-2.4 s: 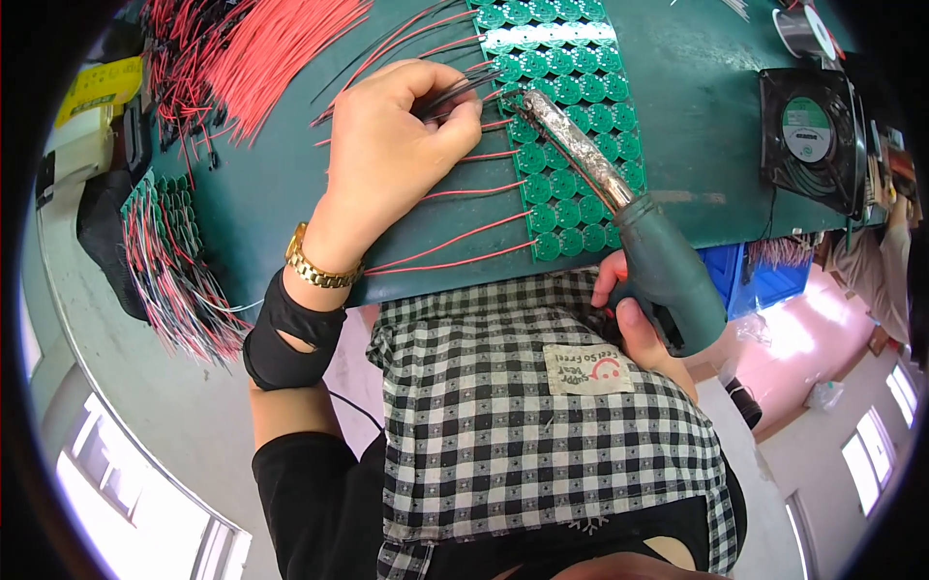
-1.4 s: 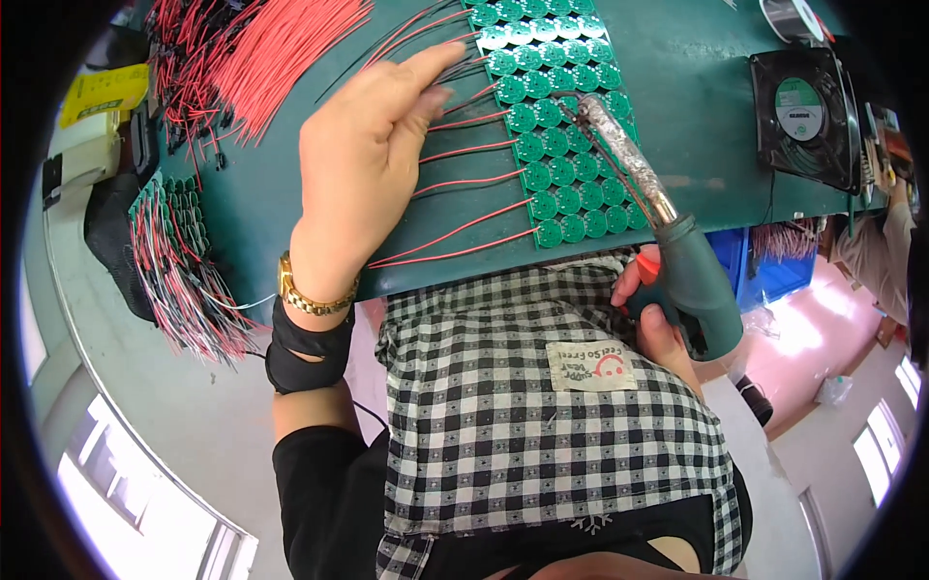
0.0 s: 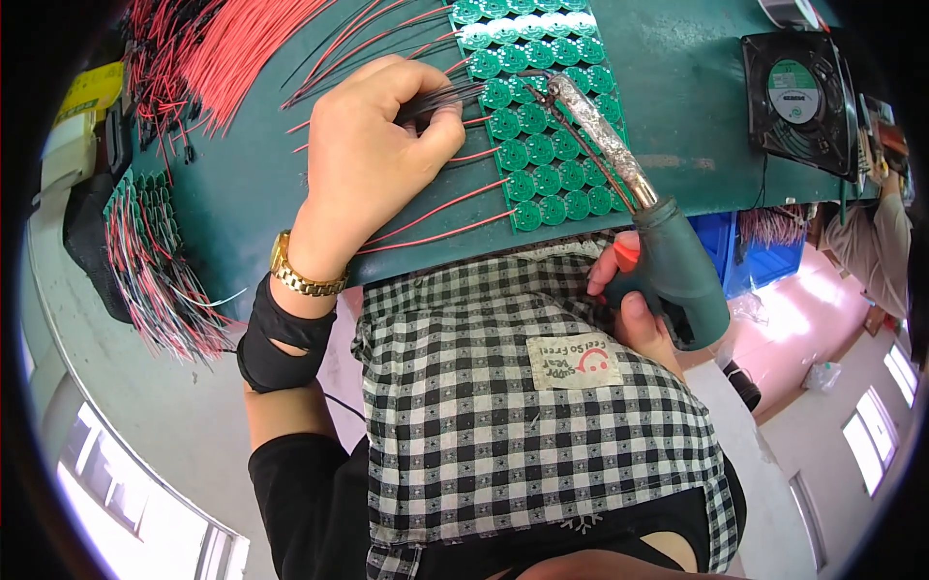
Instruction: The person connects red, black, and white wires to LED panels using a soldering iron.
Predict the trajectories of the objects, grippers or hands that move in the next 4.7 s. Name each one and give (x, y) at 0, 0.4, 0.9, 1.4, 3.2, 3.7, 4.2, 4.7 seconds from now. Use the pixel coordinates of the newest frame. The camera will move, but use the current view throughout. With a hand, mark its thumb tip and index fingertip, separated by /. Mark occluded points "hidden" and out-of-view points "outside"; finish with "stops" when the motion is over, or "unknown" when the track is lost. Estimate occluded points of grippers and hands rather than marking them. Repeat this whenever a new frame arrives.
green soldering gun: (660, 229) (671, 240) (636, 243) (661, 241) (647, 248) (658, 252) (652, 271) (638, 269)
bunch of black wires: (428, 104) (420, 99) (431, 127) (424, 124) (410, 171) (399, 155) (427, 189) (430, 185)
left hand: (445, 105)/(439, 95) (441, 104)/(432, 93) (440, 134)/(439, 118) (431, 127)/(434, 113) (417, 171)/(413, 163) (405, 157)/(404, 127) (439, 185)/(438, 180) (440, 182)/(440, 178)
right hand: (624, 304)/(620, 232) (634, 312)/(625, 243) (617, 313)/(602, 263) (625, 311)/(610, 254) (610, 316)/(602, 276) (629, 316)/(613, 275) (636, 347)/(615, 276) (623, 330)/(608, 290)

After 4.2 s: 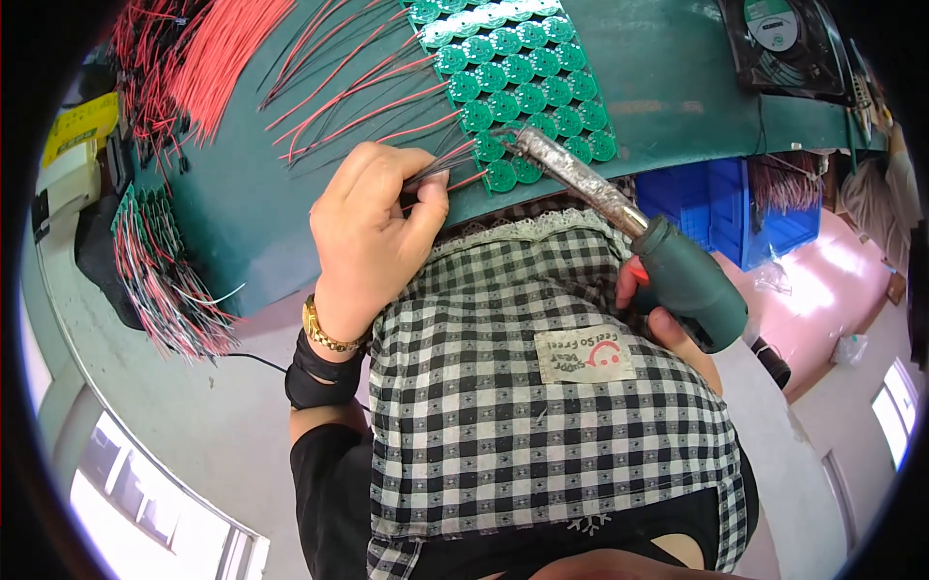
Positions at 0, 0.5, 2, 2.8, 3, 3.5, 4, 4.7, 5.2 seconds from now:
green soldering gun: (663, 245) (649, 245) (661, 262) (673, 263) (673, 262) (681, 243) (695, 202) (687, 200) (684, 199)
bunch of black wires: (418, 178) (421, 174) (419, 207) (419, 212) (423, 208) (283, 150) outside hidden hidden
left hand: (431, 173)/(428, 168) (432, 170)/(430, 166) (425, 201)/(420, 207) (424, 204)/(421, 210) (425, 202)/(423, 208) (304, 129)/(302, 126) outside unknown
right hand: (650, 327)/(626, 253) (638, 310)/(620, 269) (641, 323)/(625, 289) (649, 325)/(630, 280) (653, 327)/(634, 285) (664, 315)/(639, 254) (682, 269)/(656, 208) (658, 263)/(645, 197) (649, 271)/(641, 198)

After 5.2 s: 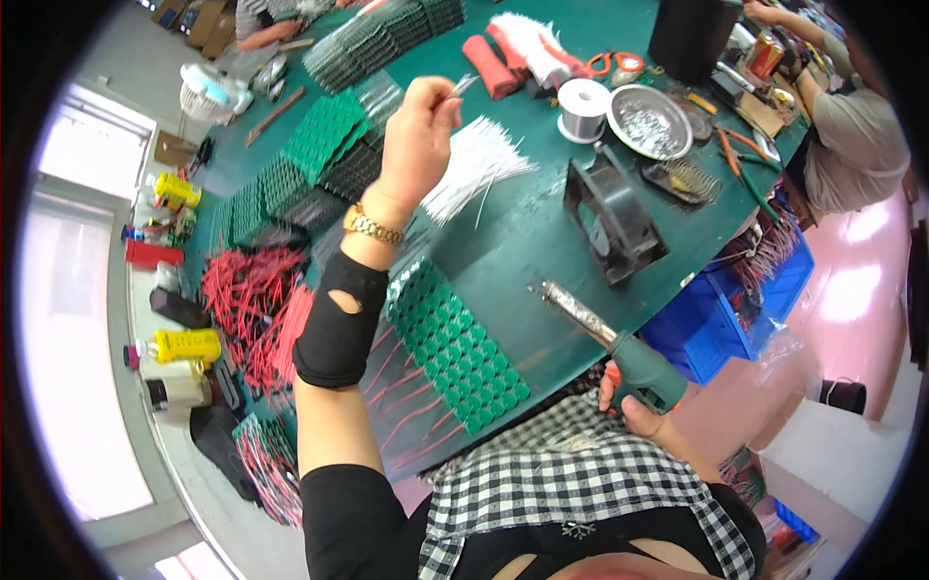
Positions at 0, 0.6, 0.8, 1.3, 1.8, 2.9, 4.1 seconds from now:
green soldering gun: (629, 351) (523, 304) (501, 311) (507, 305) (512, 301) (539, 320) (573, 332)
bunch of white wires: (453, 91) (374, 310) (380, 313) (382, 310) (384, 310) (401, 319) (385, 314)
left hand: (448, 106)/(444, 102) (382, 311)/(379, 307) (391, 313)/(386, 310) (396, 310)/(393, 309) (396, 309)/(394, 310) (414, 321)/(410, 316) (392, 317)/(391, 308)
right hand: (622, 405)/(606, 365) (540, 370)/(522, 327) (524, 373)/(508, 331) (524, 369)/(516, 355) (515, 375)/(517, 342) (552, 385)/(542, 376) (576, 397)/(564, 356)

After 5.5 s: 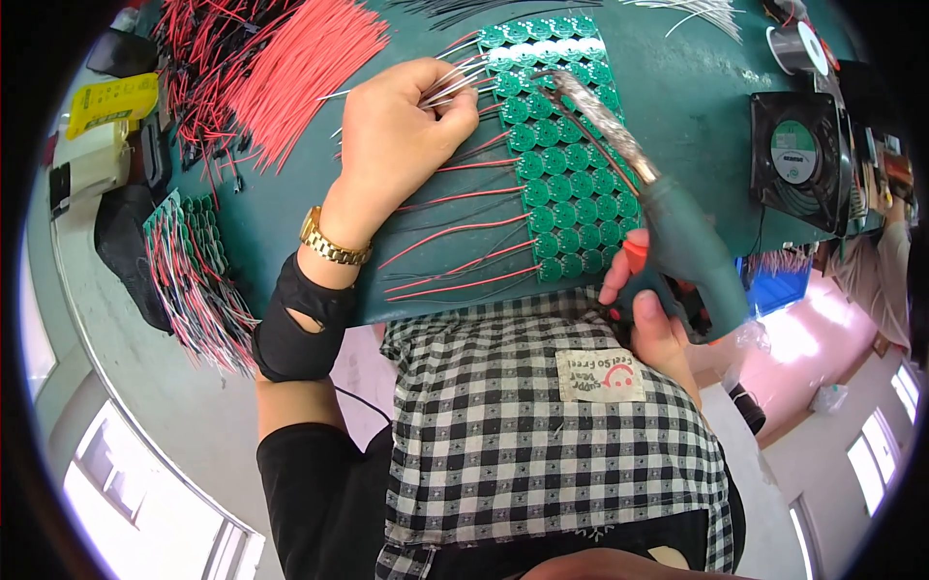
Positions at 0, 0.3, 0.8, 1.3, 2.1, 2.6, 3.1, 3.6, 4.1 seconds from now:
green soldering gun: (668, 206) (697, 228) (660, 219) (648, 197) (678, 225) (643, 188) (719, 216) (683, 246) (676, 239)
bunch of white wires: (438, 91) (441, 86) (438, 95) (454, 105) (458, 105) (460, 101) (456, 96) (456, 97) (450, 70)
left hand: (468, 96)/(458, 89) (471, 91)/(462, 86) (450, 99)/(440, 98) (479, 113)/(467, 111) (484, 112)/(472, 110) (487, 108)/(475, 109) (485, 105)/(470, 100) (483, 103)/(468, 102) (464, 83)/(454, 74)
right hand: (635, 301)/(628, 228) (664, 312)/(653, 242) (639, 309)/(624, 237) (630, 290)/(620, 242) (643, 305)/(634, 237) (616, 286)/(612, 264) (672, 301)/(668, 230) (645, 305)/(650, 249) (630, 298)/(634, 244)

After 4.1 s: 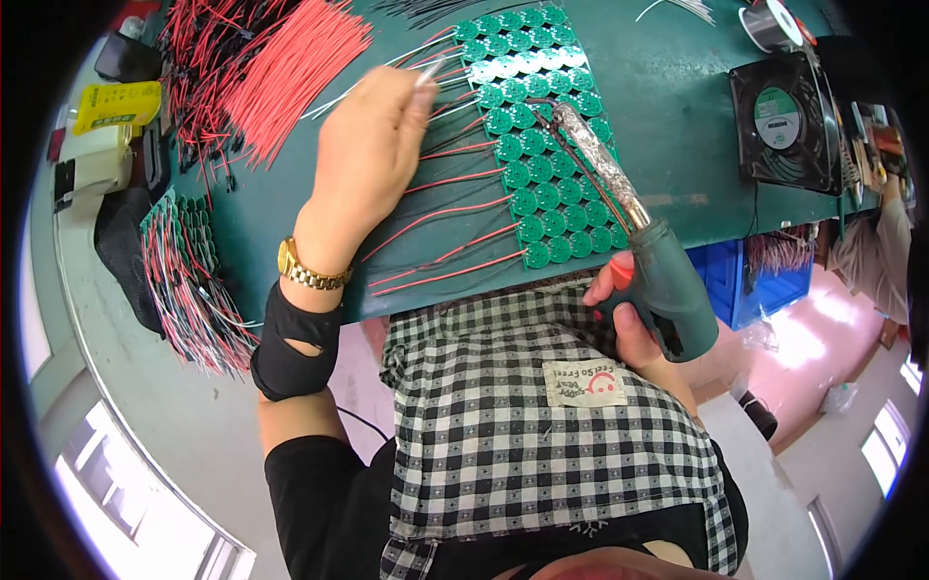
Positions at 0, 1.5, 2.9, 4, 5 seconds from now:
green soldering gun: (656, 248) (668, 255) (642, 277) (655, 293) (698, 293)
bunch of white wires: (421, 83) (439, 157) (453, 169) (454, 203) (456, 203)
left hand: (433, 95)/(425, 87) (454, 154)/(445, 157) (474, 165)/(462, 163) (472, 198)/(462, 196) (471, 197)/(462, 195)
right hand: (609, 310)/(612, 255) (623, 314)/(620, 289) (610, 336)/(610, 295) (628, 345)/(622, 325) (652, 348)/(651, 291)

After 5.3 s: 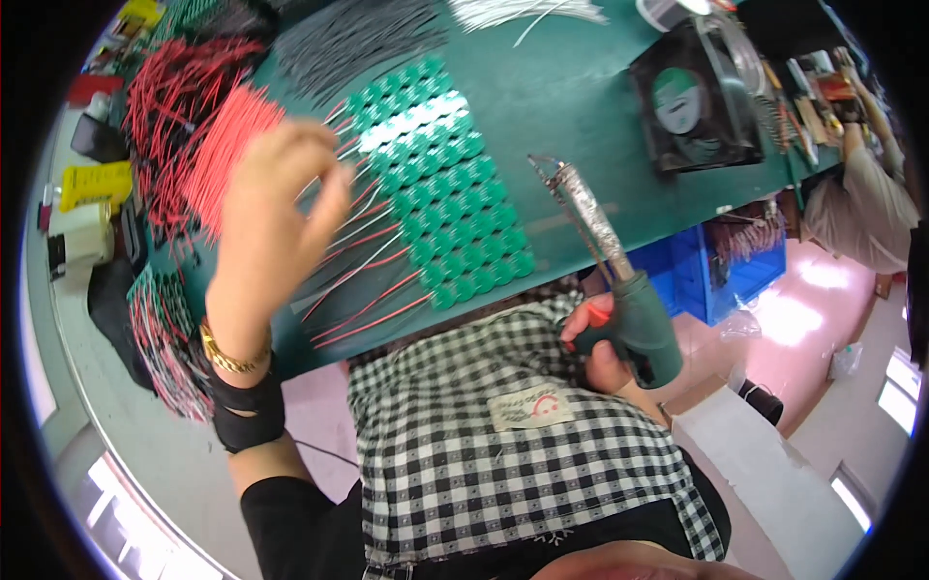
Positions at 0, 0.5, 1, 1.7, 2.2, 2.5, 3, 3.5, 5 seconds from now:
green soldering gun: (633, 297) (634, 294) (608, 290) (599, 292) (610, 309) (584, 311) (563, 312) stops
bunch of white wires: hidden outside outside outside (263, 72) (332, 233) (353, 243) (364, 258) (363, 257)
left hand: (367, 175)/(351, 167) outside outside (445, 54)/(438, 51) (415, 103)/(424, 96) (350, 236)/(344, 224) (377, 243)/(372, 236) (386, 259)/(382, 255) (379, 258)/(377, 253)
right hand: (597, 351)/(597, 299) (596, 337)/(601, 296) (577, 336)/(582, 301) (565, 337)/(571, 304) (576, 354)/(575, 322) (559, 362)/(554, 338) (540, 365)/(537, 353) (555, 378)/(541, 337) (557, 380)/(538, 332)

